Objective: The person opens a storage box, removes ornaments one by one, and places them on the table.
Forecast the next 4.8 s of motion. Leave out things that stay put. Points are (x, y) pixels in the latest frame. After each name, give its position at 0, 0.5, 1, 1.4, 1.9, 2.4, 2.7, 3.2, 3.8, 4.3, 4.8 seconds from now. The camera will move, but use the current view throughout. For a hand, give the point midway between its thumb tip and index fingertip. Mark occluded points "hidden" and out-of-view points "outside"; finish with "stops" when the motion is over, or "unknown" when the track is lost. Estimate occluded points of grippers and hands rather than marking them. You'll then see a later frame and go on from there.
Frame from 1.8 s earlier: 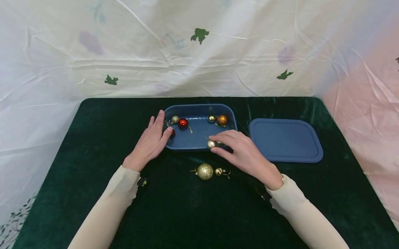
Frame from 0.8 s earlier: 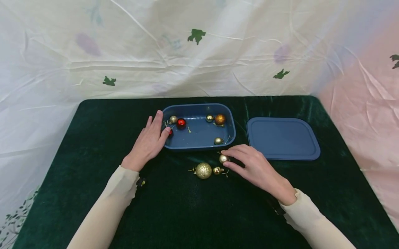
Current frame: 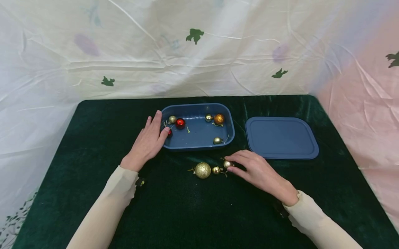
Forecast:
right hand: (227, 165) (228, 169) (229, 168) (232, 163) (232, 150) (230, 136) (231, 129) (223, 124) (195, 122) (182, 124) (178, 126)

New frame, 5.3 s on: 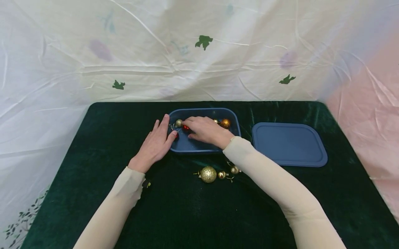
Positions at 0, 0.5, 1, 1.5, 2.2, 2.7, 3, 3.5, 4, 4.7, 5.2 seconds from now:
shiny bright red ball ornament: (186, 127) (190, 129) (195, 125) (205, 125) (223, 131) (235, 137) (243, 142) (252, 155) (253, 167) (250, 169) (249, 170)
right hand: (186, 130) (187, 131) (193, 126) (202, 126) (221, 132) (234, 138) (242, 143) (252, 156) (254, 166) (248, 169) (247, 168)

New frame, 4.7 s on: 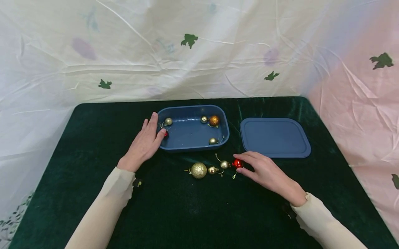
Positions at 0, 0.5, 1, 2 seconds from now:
right hand: (236, 163) (236, 163) (242, 143) unknown

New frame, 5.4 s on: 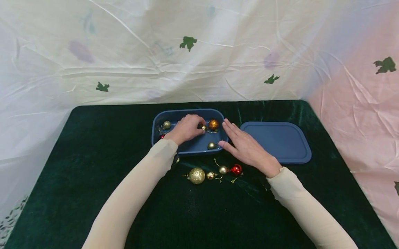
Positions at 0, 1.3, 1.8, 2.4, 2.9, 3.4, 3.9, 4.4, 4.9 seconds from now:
small shiny gold ball ornament: (203, 127) (196, 124) (193, 130) (184, 140) (182, 152) (179, 163) (177, 170) (177, 172) (176, 174)
left hand: (206, 128) (199, 124) (196, 131) (187, 141) (184, 153) (181, 164) (179, 172) (179, 174) (179, 175)

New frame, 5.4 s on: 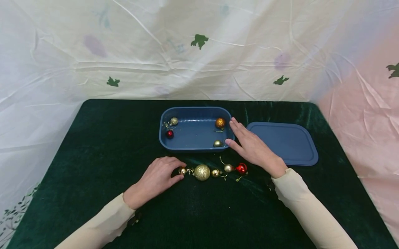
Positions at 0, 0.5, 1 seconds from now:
left hand: (186, 172) (183, 166) (171, 143)

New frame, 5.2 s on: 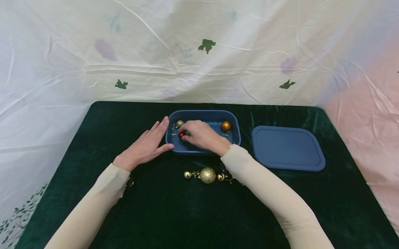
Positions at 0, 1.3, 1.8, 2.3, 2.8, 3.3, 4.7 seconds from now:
small dark red ball ornament: (182, 135) (213, 137) (227, 144) (242, 150) (255, 160) (260, 167) (261, 175)
right hand: (181, 135) (213, 138) (229, 146) (243, 153) (256, 162) (262, 169) (262, 177)

